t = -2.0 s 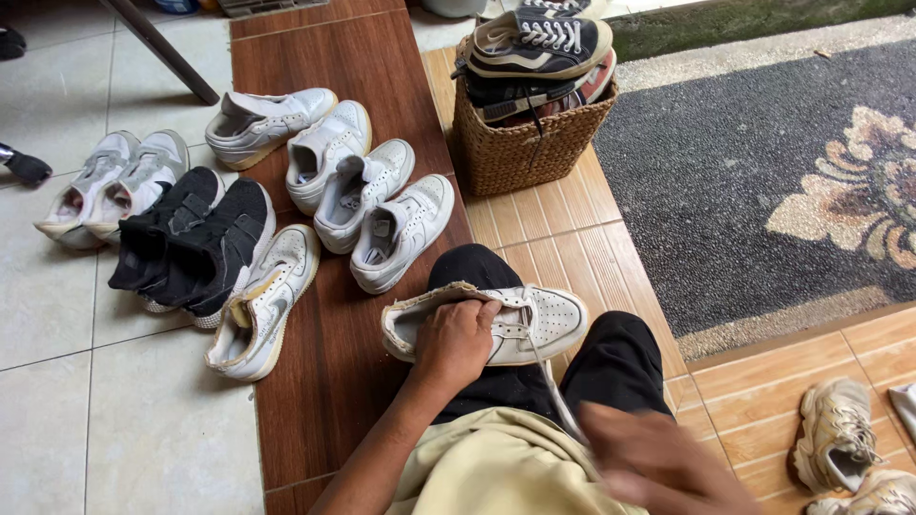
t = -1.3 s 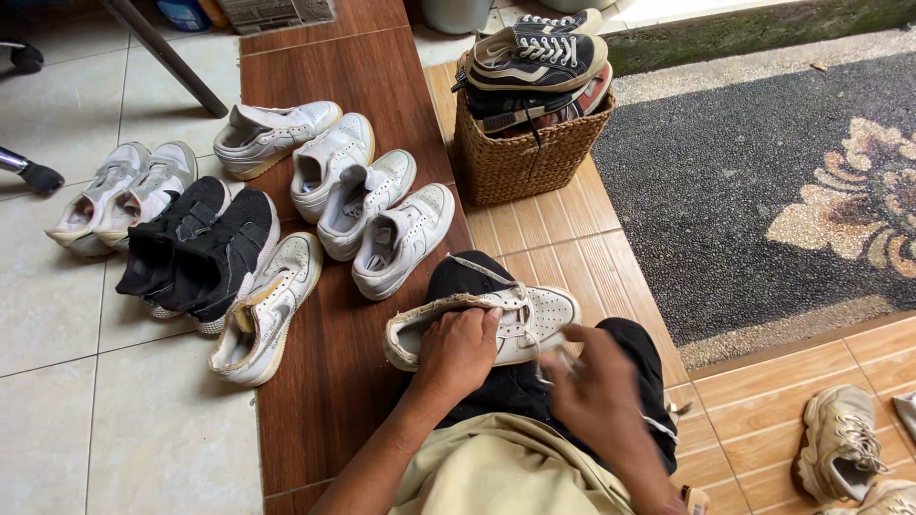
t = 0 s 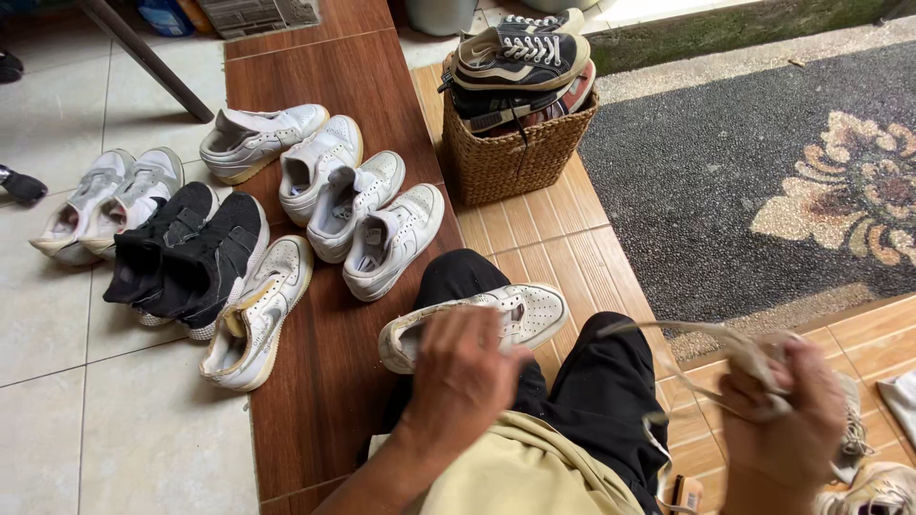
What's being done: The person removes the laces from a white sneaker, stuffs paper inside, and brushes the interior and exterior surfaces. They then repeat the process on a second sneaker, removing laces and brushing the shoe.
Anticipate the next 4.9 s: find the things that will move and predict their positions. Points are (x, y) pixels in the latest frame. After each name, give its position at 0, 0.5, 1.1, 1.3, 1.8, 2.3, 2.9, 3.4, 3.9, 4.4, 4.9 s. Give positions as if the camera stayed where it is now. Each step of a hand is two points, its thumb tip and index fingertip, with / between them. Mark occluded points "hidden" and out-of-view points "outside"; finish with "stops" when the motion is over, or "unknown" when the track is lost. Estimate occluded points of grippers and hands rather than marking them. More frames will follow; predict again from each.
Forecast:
white leather sneaker with orange tag: (479, 323) (479, 323) (479, 323) (479, 323) (479, 323) (479, 323) (479, 323) (475, 331) (492, 336) (491, 346) (510, 332)
flat white shoelace: (744, 365) (692, 378) (557, 327) (625, 362) (528, 356) (466, 358) (450, 312) (451, 303) (458, 321) (467, 343) (484, 332)
left hand: (535, 352)/(503, 310) (561, 381)/(561, 379) (537, 327)/(553, 293) (560, 404)/(559, 330) (527, 384)/(520, 373) (469, 341)/(507, 334) (447, 323)/(450, 323) (436, 339)/(441, 334) (490, 353)/(493, 349) (502, 386)/(449, 379) (512, 388)/(468, 369)
right hand: (807, 346)/(776, 354) (866, 350)/(832, 341) (605, 345)/(584, 312) (697, 319)/(661, 341) (519, 354)/(529, 357) (479, 398)/(475, 348) (451, 387)/(455, 370) (545, 331)/(546, 316) (524, 371)/(519, 356) (526, 365)/(529, 354) (528, 364)/(531, 353)

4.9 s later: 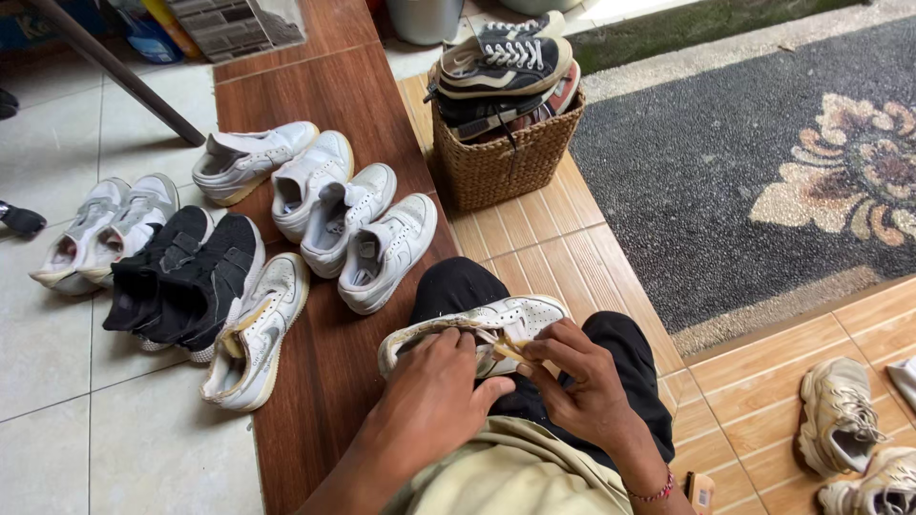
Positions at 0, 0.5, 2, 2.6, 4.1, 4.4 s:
wooden shoe brush: (700, 492) (700, 492) hidden (708, 489) (478, 368) (476, 368)
left hand: (511, 391)/(468, 373) (534, 399)/(521, 359) (460, 336)/(449, 361) (555, 336)/(536, 330) (461, 349)/(477, 354) (448, 347)/(476, 342)
right hand: (527, 367)/(529, 355) (524, 377)/(523, 365) (687, 399)/(706, 379) (671, 473)/(739, 494) (534, 369)/(511, 341) (537, 367)/(509, 341)

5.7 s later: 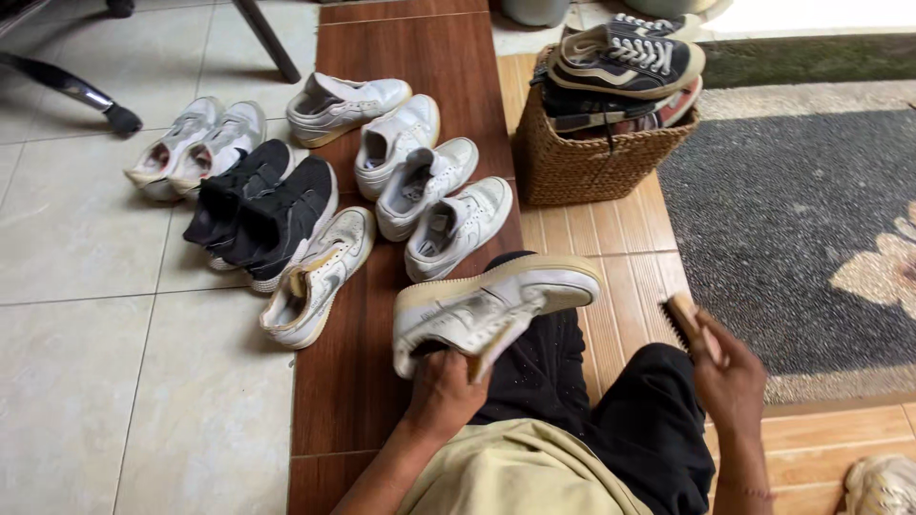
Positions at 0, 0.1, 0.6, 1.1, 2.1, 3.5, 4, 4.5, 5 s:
white leather sneaker with orange tag: (490, 309) (457, 312) (330, 347) (377, 292) stops
wooden shoe brush: (687, 323) (651, 347) (626, 352) (603, 251) (595, 396) (733, 306) (854, 310) stops
beige chunky sneaker: (879, 488) (879, 488) (879, 488) (879, 488) (879, 488) (879, 488) (879, 488) (775, 262) (803, 234)
beige chunky sneaker: outside outside outside outside outside outside (887, 320) (792, 310) (792, 299)
left hand: (493, 358)/(480, 338) (448, 347)/(444, 330) (315, 341)/(299, 311) (397, 371)/(387, 351) (442, 409)/(431, 405) (415, 396)/(386, 369) unknown
right hand: (694, 339)/(699, 316) (670, 364)/(674, 341) (672, 366)/(682, 343) (644, 270)/(639, 246) (590, 406)/(564, 383) (648, 354)/(650, 333) (776, 361)/(802, 322) (747, 338)/(749, 309) (746, 296)/(743, 293)

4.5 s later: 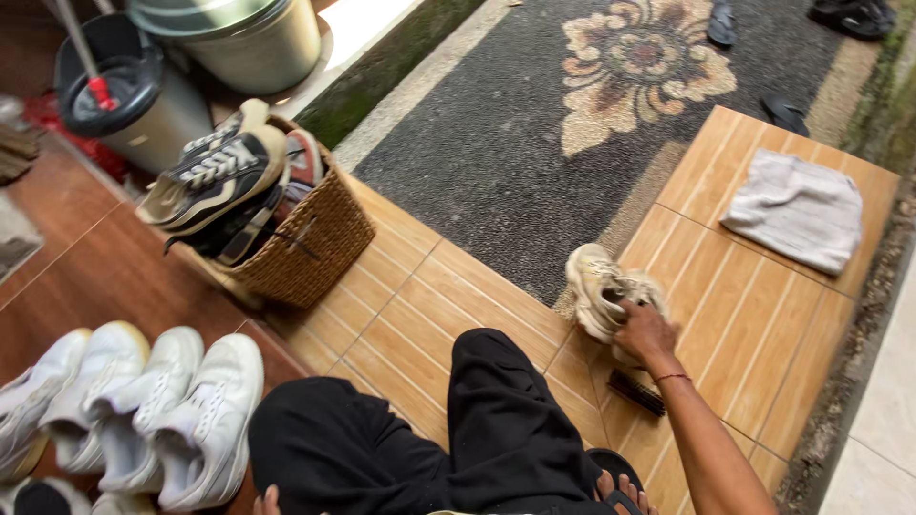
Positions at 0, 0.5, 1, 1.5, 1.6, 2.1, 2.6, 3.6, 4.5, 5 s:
wooden shoe brush: (635, 392) (635, 392) (635, 392) (688, 453) (699, 450) (690, 454) (648, 471) (369, 365) (348, 446) (653, 467)
beige chunky sneaker: (595, 290) (601, 269) (478, 283) stops
beige chunky sneaker: (641, 308) (643, 293) (577, 336) (538, 312) (538, 312) (563, 291) (407, 362) (390, 381) (411, 420) (419, 376)
left hand: (324, 483)/(272, 469) (460, 442)/(431, 393) (468, 417)/(442, 374) (520, 357)/(515, 327) (518, 360)/(511, 331) (547, 306)/(536, 294) (360, 409)/(336, 405) (373, 469)/(354, 442) (418, 487)/(417, 489) (365, 441)/(368, 411)
right hand: (621, 334)/(617, 305) (610, 294)/(609, 289) (613, 325)/(618, 309) (628, 449)/(687, 445) (637, 441)/(685, 457) (617, 444)/(675, 443) (642, 437)/(675, 445) (487, 350)/(460, 324) (482, 401)/(450, 378) (664, 434)/(661, 441)

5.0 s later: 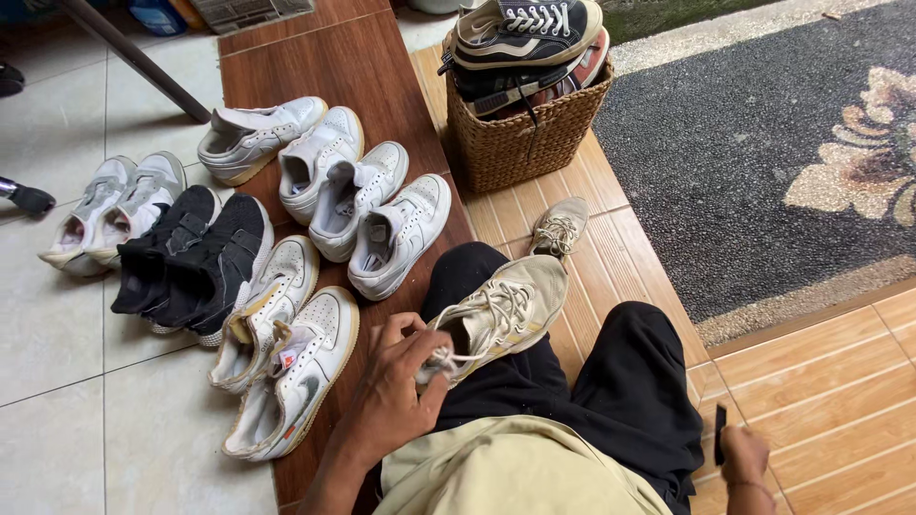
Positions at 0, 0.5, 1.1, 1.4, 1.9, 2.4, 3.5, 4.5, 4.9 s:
wooden shoe brush: (720, 433) (736, 481) stops
beige chunky sneaker: (494, 318) (511, 320) (505, 316) (505, 314) (494, 326) (491, 324) (503, 350) (516, 315) (511, 321)
left hand: (442, 371)/(447, 344) (477, 352)/(474, 331) (487, 342)/(487, 332) (495, 347)/(489, 349) (448, 335)/(451, 311) (434, 337)/(422, 318) (487, 370)/(491, 353) (495, 375)/(495, 363) (495, 376)/(481, 372)
right hand: (729, 412)/(724, 420) (701, 365)/(714, 357) (507, 386)/(504, 360) (507, 369)/(512, 354) (570, 393)/(545, 382) (482, 388)/(471, 368) (543, 340)/(535, 313) (546, 355)/(524, 331) (526, 366)/(512, 354)

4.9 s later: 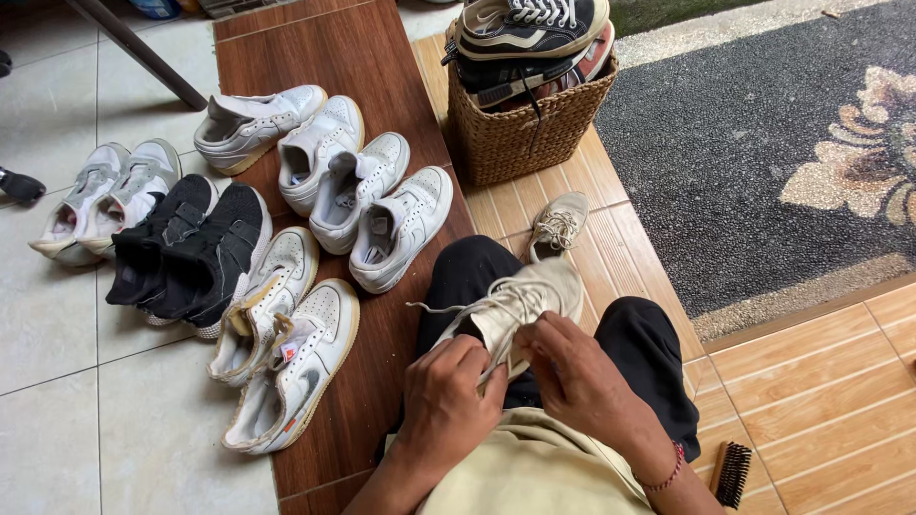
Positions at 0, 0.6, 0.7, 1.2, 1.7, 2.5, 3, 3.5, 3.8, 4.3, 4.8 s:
beige chunky sneaker: (518, 315) (496, 326) (493, 324) (501, 317) (505, 324) (505, 329) (511, 332) (509, 334) (516, 332) (514, 334) (511, 384)
left hand: (503, 369)/(489, 365) (484, 364)/(483, 334) (486, 364)/(482, 339) (484, 355)/(477, 335) (487, 365)/(490, 328) (479, 360)/(481, 346) (482, 354)/(487, 341) (487, 342)/(486, 341) (492, 349)/(490, 350) (499, 350)/(495, 356) (478, 404)/(483, 382)
right hand: (533, 359)/(520, 347) (523, 330)/(512, 313) (521, 330)/(509, 316) (519, 355)/(506, 338) (526, 351)/(514, 329) (516, 354)/(502, 340) (527, 364)/(515, 356) (528, 352)/(511, 337) (513, 359)/(516, 355) (520, 346)/(523, 343) (549, 406)/(560, 411)

